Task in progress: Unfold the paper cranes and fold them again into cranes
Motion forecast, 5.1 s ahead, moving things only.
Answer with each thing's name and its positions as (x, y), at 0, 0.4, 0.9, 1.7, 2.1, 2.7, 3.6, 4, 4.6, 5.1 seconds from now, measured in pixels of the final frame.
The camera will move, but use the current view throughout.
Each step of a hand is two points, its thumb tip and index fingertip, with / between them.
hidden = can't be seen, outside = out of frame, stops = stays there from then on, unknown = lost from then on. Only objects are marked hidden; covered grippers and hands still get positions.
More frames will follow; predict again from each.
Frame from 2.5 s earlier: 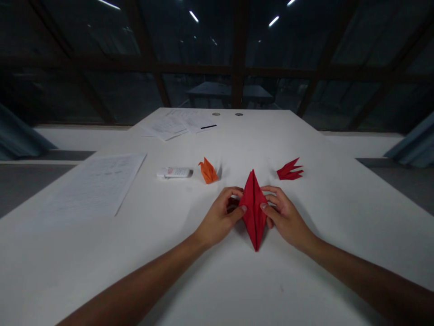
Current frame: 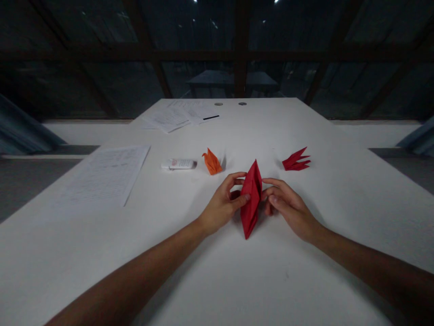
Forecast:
red origami paper: (251, 198) (257, 205) (257, 203) (257, 203) (255, 211) (256, 211) (262, 219) (264, 222) (261, 221) (260, 207)
left hand: (254, 197)/(249, 177) (266, 211)/(256, 203) (255, 198)/(252, 200) (248, 193)/(250, 178) (261, 204)/(257, 188) (247, 202)/(253, 183) (249, 210)/(261, 200) (258, 203)/(257, 214) (251, 208)/(258, 207) (248, 204)/(248, 199)
right hand: (270, 196)/(263, 183) (262, 203)/(265, 184) (261, 204)/(267, 203) (264, 198)/(261, 189) (262, 207)/(262, 175) (264, 207)/(257, 202) (262, 207)/(258, 207) (259, 208)/(261, 213) (260, 210)/(267, 214) (269, 198)/(269, 187)

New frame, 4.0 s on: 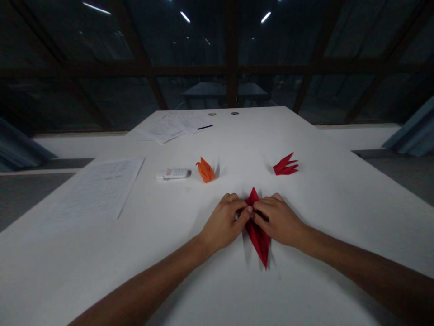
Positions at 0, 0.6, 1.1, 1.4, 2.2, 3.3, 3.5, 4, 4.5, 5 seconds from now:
red origami paper: (257, 226) (254, 226) (253, 212) (251, 210) (248, 207) (246, 203) (248, 205) (247, 200) (249, 204) (250, 202)
left hand: (251, 209)/(250, 219) (244, 213)/(251, 212) (241, 210)/(241, 205) (243, 207)/(238, 193) (231, 206)/(234, 187) (230, 196)/(230, 187) (232, 198)/(231, 188) (229, 199)/(234, 189) (234, 201)/(239, 190) (236, 200)/(235, 189)
right hand: (252, 214)/(255, 218) (253, 216)/(260, 218) (261, 203)/(261, 193) (260, 203)/(259, 191) (261, 205)/(257, 203) (262, 212)/(259, 201) (262, 217)/(257, 207) (268, 199)/(265, 194) (258, 209)/(255, 200) (265, 206)/(262, 200)

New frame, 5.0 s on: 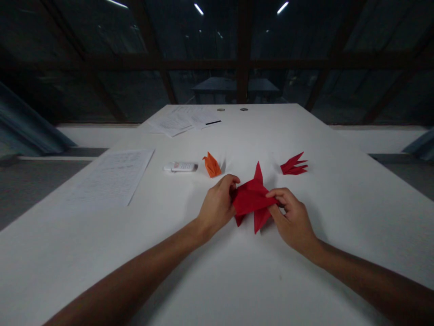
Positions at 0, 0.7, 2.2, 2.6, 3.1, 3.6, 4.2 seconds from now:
red origami paper: (254, 199) (250, 221) (260, 214) (256, 213) (242, 205) (245, 219) (258, 210)
left hand: (239, 196)/(240, 186) (242, 206)/(248, 206) (252, 195)/(250, 186) (247, 196)/(254, 184) (242, 194)/(243, 193) (250, 198)/(248, 203) (233, 179)/(238, 186)
right hand: (269, 204)/(266, 198) (267, 202)/(262, 203) (272, 193)/(269, 195) (267, 190)/(263, 195) (270, 197)/(269, 184) (260, 219)/(255, 207) (273, 197)/(272, 190)

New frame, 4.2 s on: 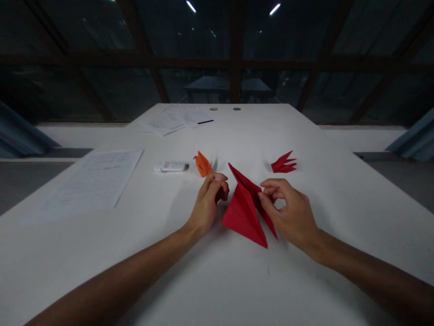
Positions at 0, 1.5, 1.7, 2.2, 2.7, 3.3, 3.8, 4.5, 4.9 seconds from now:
red origami paper: (248, 208) (252, 202) (253, 205) (248, 209) (250, 201) (247, 193) (246, 195) stops
left hand: (223, 178)/(228, 185) (241, 199)/(252, 180) (240, 197)/(252, 187) (248, 203)/(242, 185) (238, 198)/(238, 198) (229, 186)/(231, 186) (229, 194)/(234, 188) (230, 196)/(233, 181) (230, 192)/(230, 181)
right hand: (261, 195)/(260, 188) (262, 196)/(263, 196) (264, 195)/(264, 199) (259, 203)/(262, 210) (263, 199)/(266, 206) (267, 189)/(264, 183) (260, 196)/(258, 185) (261, 202)/(256, 190) (263, 202)/(257, 190)

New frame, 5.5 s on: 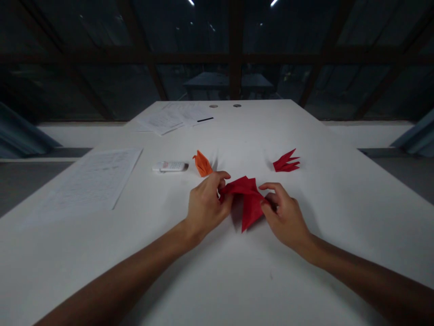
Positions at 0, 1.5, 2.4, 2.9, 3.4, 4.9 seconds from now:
red origami paper: (247, 198) (253, 189) (244, 202) (253, 191) (253, 211) (259, 213)
left hand: (227, 191)/(230, 181) (244, 200)/(236, 184) (236, 196)/(230, 176) (226, 182)/(228, 173) (219, 173)/(237, 174) (238, 230)/(262, 219)
right hand: (264, 204)/(259, 191) (254, 227)/(246, 221) (270, 186)/(259, 179) (272, 187)/(270, 177) (255, 243)/(248, 245) (269, 237)/(278, 244)

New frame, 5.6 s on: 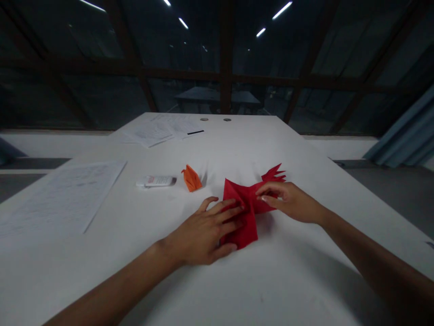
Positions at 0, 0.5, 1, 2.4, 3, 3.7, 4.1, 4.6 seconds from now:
red origami paper: (244, 210) (248, 213) (252, 215) (238, 214) (237, 197) (233, 197) (234, 201) (234, 209)
left hand: (235, 251)/(252, 226) (237, 253)/(248, 224) (236, 243)/(238, 224) (200, 213)/(224, 205) (212, 205)/(212, 210) (226, 219)/(235, 206) (226, 215)/(232, 212) (229, 225)/(230, 208)
right hand: (261, 199)/(256, 198) (264, 215)/(253, 208) (265, 200)/(258, 198) (268, 214)/(253, 204) (259, 206)/(253, 207) (252, 212)/(243, 207) (249, 219)/(242, 205) (249, 227)/(241, 215)

